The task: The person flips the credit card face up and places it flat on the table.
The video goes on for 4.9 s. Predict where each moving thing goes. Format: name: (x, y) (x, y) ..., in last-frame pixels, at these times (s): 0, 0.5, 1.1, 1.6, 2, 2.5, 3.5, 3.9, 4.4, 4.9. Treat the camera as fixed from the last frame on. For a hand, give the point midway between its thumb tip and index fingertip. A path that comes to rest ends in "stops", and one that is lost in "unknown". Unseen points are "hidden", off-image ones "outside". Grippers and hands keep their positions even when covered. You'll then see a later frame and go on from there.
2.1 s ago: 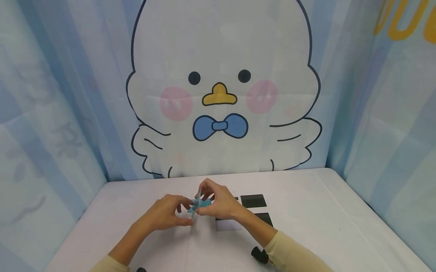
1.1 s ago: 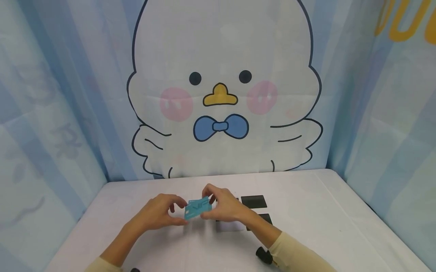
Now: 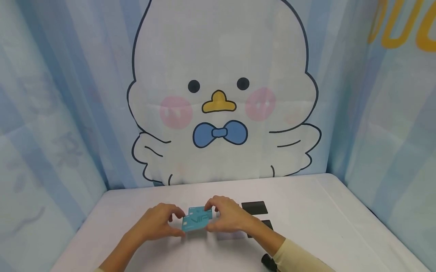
teal VIP card: (197, 221) (197, 223) (197, 227) (198, 228) stops
left hand: (187, 225) (187, 226) (188, 228) (189, 229) (189, 230) (190, 230) (190, 231) (190, 231) (197, 221) (206, 214)
right hand: (207, 218) (208, 222) (208, 226) (209, 227) (210, 229) (210, 229) (210, 230) (211, 229) (215, 225) (223, 217)

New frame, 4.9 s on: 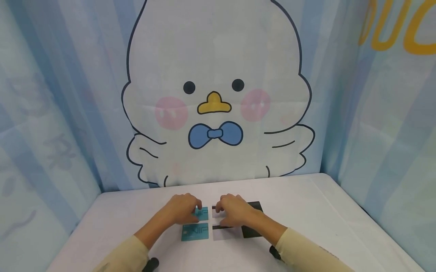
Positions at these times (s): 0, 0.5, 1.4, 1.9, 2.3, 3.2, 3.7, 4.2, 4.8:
left hand: (202, 215) (208, 212) (217, 211) stops
right hand: (219, 217) (229, 211) (233, 208) stops

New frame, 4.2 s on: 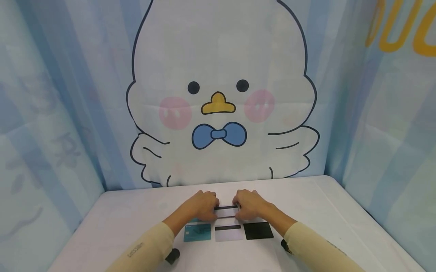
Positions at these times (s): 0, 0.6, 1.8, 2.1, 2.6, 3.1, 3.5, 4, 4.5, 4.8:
white card with black stripe: (226, 212) (227, 211) (227, 209) (227, 209) (229, 208) (229, 209) (229, 208) (231, 206) stops
right hand: (236, 210) (235, 208) (236, 208) (234, 207) (229, 207) (227, 209) (228, 207) (229, 204) (230, 198) (231, 195)

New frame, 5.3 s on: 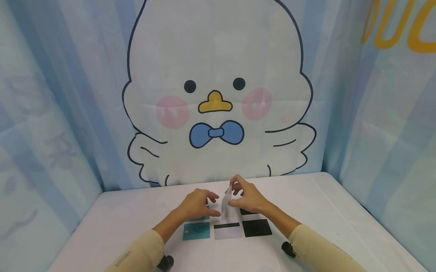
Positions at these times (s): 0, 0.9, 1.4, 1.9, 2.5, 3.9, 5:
white card with black stripe: (227, 200) (226, 201) (225, 202) (225, 205) (224, 208) stops
right hand: (230, 193) (232, 195) (232, 198) (233, 203) (234, 207) stops

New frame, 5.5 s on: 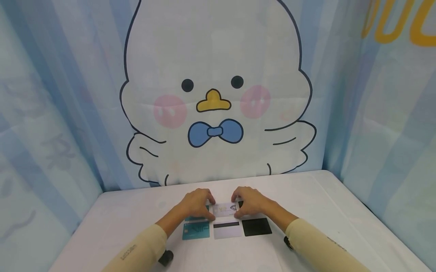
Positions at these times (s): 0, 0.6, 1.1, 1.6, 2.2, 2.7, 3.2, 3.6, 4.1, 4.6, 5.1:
left hand: (217, 210) (218, 208) (217, 211) (220, 223) (221, 230) (220, 230) (220, 231) (220, 230) (219, 227) (219, 223) (221, 222)
right hand: (234, 208) (233, 208) (233, 212) (234, 225) (237, 229) (237, 229) (237, 228) (237, 227) (235, 225) (234, 221) (234, 220)

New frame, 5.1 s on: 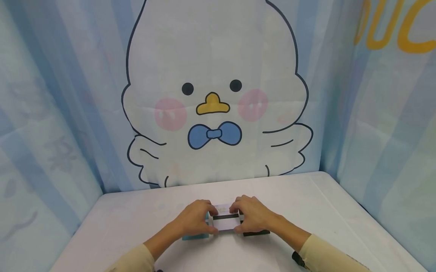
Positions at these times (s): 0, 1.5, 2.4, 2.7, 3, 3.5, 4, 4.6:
white card with black stripe: (226, 222) (229, 221) (231, 219) (231, 217) (231, 213) (229, 211) stops
right hand: (233, 220) (228, 220) (227, 218) (228, 214) (229, 210) (231, 205) stops

